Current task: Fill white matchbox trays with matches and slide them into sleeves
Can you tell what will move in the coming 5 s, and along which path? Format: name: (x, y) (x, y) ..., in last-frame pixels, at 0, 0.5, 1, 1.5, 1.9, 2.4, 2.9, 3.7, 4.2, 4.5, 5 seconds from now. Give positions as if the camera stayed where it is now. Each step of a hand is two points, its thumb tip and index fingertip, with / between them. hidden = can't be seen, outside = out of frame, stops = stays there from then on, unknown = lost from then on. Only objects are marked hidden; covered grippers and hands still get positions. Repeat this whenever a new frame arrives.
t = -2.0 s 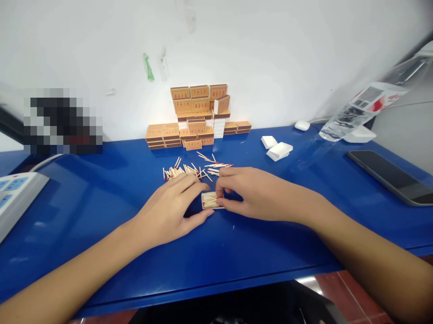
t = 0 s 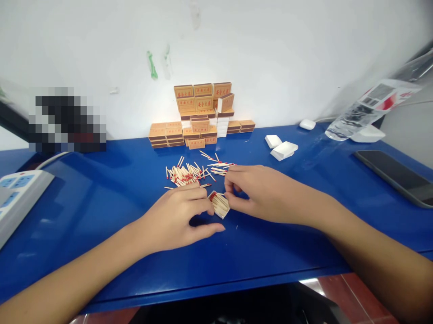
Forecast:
white matchbox tray: (219, 204) (219, 202) (217, 199) (219, 201) (217, 200) (221, 204) (221, 203) (223, 215) (223, 212) (215, 209) (220, 206)
red-tipped match: hidden hidden (218, 174) (219, 175) (216, 198) hidden hidden hidden hidden hidden hidden
left hand: (223, 226)/(212, 218) (218, 217)/(211, 215) (221, 219)/(209, 193) (215, 212)/(209, 198) (214, 210)/(208, 198) (216, 213)/(211, 200) (215, 214)/(211, 201) (221, 226)/(206, 225) (222, 226)/(209, 216) (222, 221)/(206, 202) (214, 213)/(214, 195)
right hand: (230, 195)/(236, 198) (223, 188)/(235, 196) (228, 181)/(233, 186) (229, 173)/(230, 176) (226, 196)/(227, 198) (227, 174)/(227, 176) (226, 176)/(227, 178) (228, 210)/(241, 217) (230, 199)/(250, 211) (229, 178)/(233, 183) (224, 173)/(227, 176)

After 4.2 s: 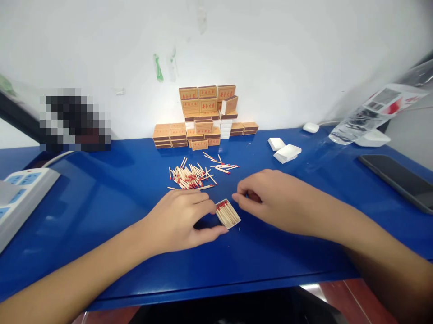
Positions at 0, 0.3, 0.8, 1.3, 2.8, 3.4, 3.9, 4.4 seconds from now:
white matchbox tray: (227, 214) (219, 210) (224, 208) (226, 206) stops
red-tipped match: hidden hidden (225, 175) (225, 203) hidden hidden hidden hidden
small bunch of matches: (228, 167) (228, 167) (228, 167) (228, 167) (232, 176) (236, 178) (239, 181) (238, 181)
left hand: (226, 228)/(213, 217) (226, 222)/(210, 203) (217, 214)/(218, 196) (219, 216)/(213, 203) stops
right hand: (234, 201)/(255, 213) (233, 180)/(237, 185) (228, 175)/(230, 178) (229, 198)/(233, 202) (234, 176)/(238, 177) (236, 180)/(244, 180) (247, 185)/(248, 185) (245, 186)/(247, 185)

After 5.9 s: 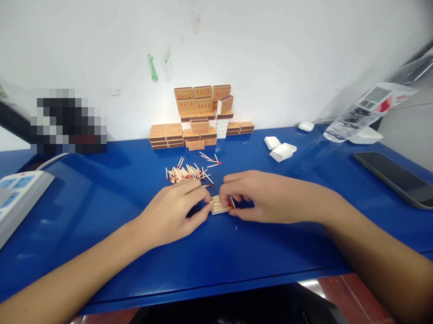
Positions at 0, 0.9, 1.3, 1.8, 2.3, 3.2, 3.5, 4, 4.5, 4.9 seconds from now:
white matchbox tray: (222, 204) (222, 205) (219, 206) (217, 203) (212, 201) (215, 202) (221, 212) (215, 201) (220, 206) (213, 204)
red-tipped match: hidden hidden hidden hidden hidden (208, 179) (208, 177) (214, 198) hidden hidden
red-tipped match: hidden hidden hidden hidden hidden hidden hidden (207, 175) (208, 177) (217, 173)
left hand: (209, 204)/(208, 205) (212, 209)/(215, 208) (215, 208)/(214, 209) (216, 211)/(208, 209) (219, 216)/(207, 201) (219, 218)/(208, 203) (222, 226)/(215, 209) (214, 212)/(206, 196) (220, 218)/(215, 209) (224, 229)/(207, 207)
right hand: (236, 209)/(235, 212) (226, 205)/(227, 201) (221, 209)/(223, 202) (216, 203)/(219, 198) (217, 202)/(214, 196) (224, 181)/(221, 183) (213, 180)/(216, 181) (223, 195)/(226, 197) (214, 176)/(215, 178) (225, 178)/(229, 180)

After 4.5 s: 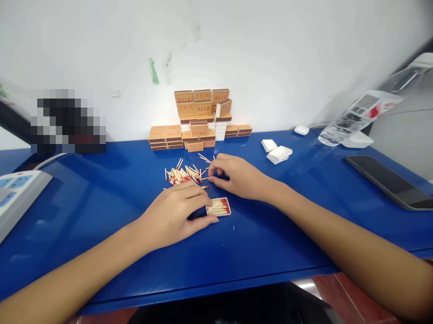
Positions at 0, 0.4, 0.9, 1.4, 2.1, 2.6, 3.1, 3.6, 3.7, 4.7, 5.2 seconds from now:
white matchbox tray: (218, 207) (212, 205) (214, 203) (208, 202) (209, 203) (211, 204) (210, 204) (211, 203) (211, 202) (214, 206) (215, 206)
red-tipped match: (206, 178) (215, 175) (214, 201) hidden hidden hidden hidden hidden hidden hidden hidden
left hand: (218, 219)/(213, 210) (222, 230)/(205, 208) (215, 219)/(209, 221) (215, 214)/(199, 198) (206, 212)/(198, 198) (207, 213)/(202, 198) (207, 214)/(202, 197) (207, 213)/(203, 195) (207, 212)/(203, 195) (209, 216)/(210, 193) (209, 215)/(211, 192)
right hand: (213, 178)/(213, 179) (223, 179)/(227, 182) (219, 201)/(226, 204) (216, 184)/(225, 190) (216, 199)/(218, 201) (213, 200)/(213, 203) (215, 204)/(216, 207) (216, 197)/(214, 200) (216, 198)/(213, 198) (214, 168)/(212, 164) (220, 171)/(223, 173)

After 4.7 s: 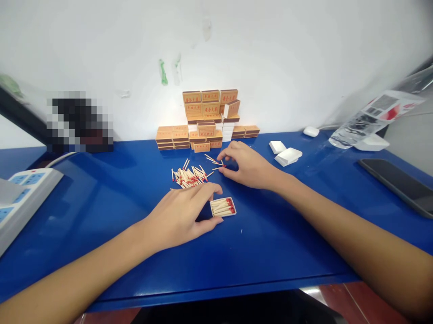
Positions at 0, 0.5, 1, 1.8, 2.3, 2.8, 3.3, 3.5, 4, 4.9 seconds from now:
red-tipped match: (218, 167) (225, 173) (219, 201) hidden hidden hidden hidden hidden hidden hidden
red-tipped match: hidden hidden hidden (233, 176) (231, 176) (227, 189) (229, 188) (227, 189) (227, 191) (227, 194)
left hand: (217, 217)/(219, 194) (217, 216)/(220, 193) (215, 212)/(217, 182) (219, 213)/(215, 206) (220, 214)/(219, 204) (219, 215)/(221, 206) (226, 226)/(227, 208) (226, 226)/(225, 211) (226, 228)/(219, 217) (227, 229)/(215, 222)
right hand: (222, 168)/(220, 164) (228, 171)/(230, 174) (221, 201)/(224, 204) (237, 173)/(242, 176) (234, 176)/(237, 179) (232, 189)/(237, 191) (234, 187)/(239, 189) (232, 188)/(239, 190) (232, 190)/(238, 192) (231, 192)/(237, 195)

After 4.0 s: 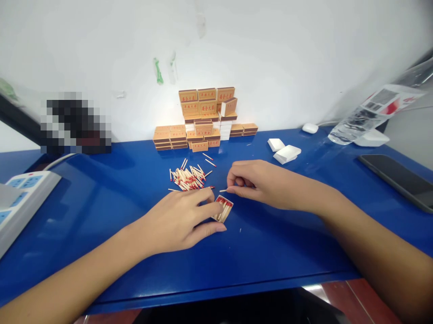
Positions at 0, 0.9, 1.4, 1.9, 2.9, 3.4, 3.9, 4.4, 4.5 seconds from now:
red-tipped match: (225, 190) (224, 193) (223, 193) (216, 211) hidden hidden hidden hidden hidden
pair of red-tipped matches: (209, 159) (209, 159) (209, 159) (209, 159) (207, 159) (207, 156) (214, 170) (216, 204) hidden
left hand: (223, 228)/(217, 217) (224, 228)/(213, 222) (226, 232)/(210, 220) (225, 232)/(203, 206) (215, 218)/(210, 202) (215, 218)/(209, 204) (214, 216)/(210, 198) (213, 216)/(209, 200) (214, 217)/(209, 202)
right hand: (229, 189)/(235, 191) (228, 192)/(234, 194) (227, 192)/(233, 195) (220, 204)/(223, 209) (213, 165)/(216, 168) (209, 156)/(212, 157) (222, 172)/(225, 174) (221, 199)/(224, 200) (219, 185)/(223, 188)

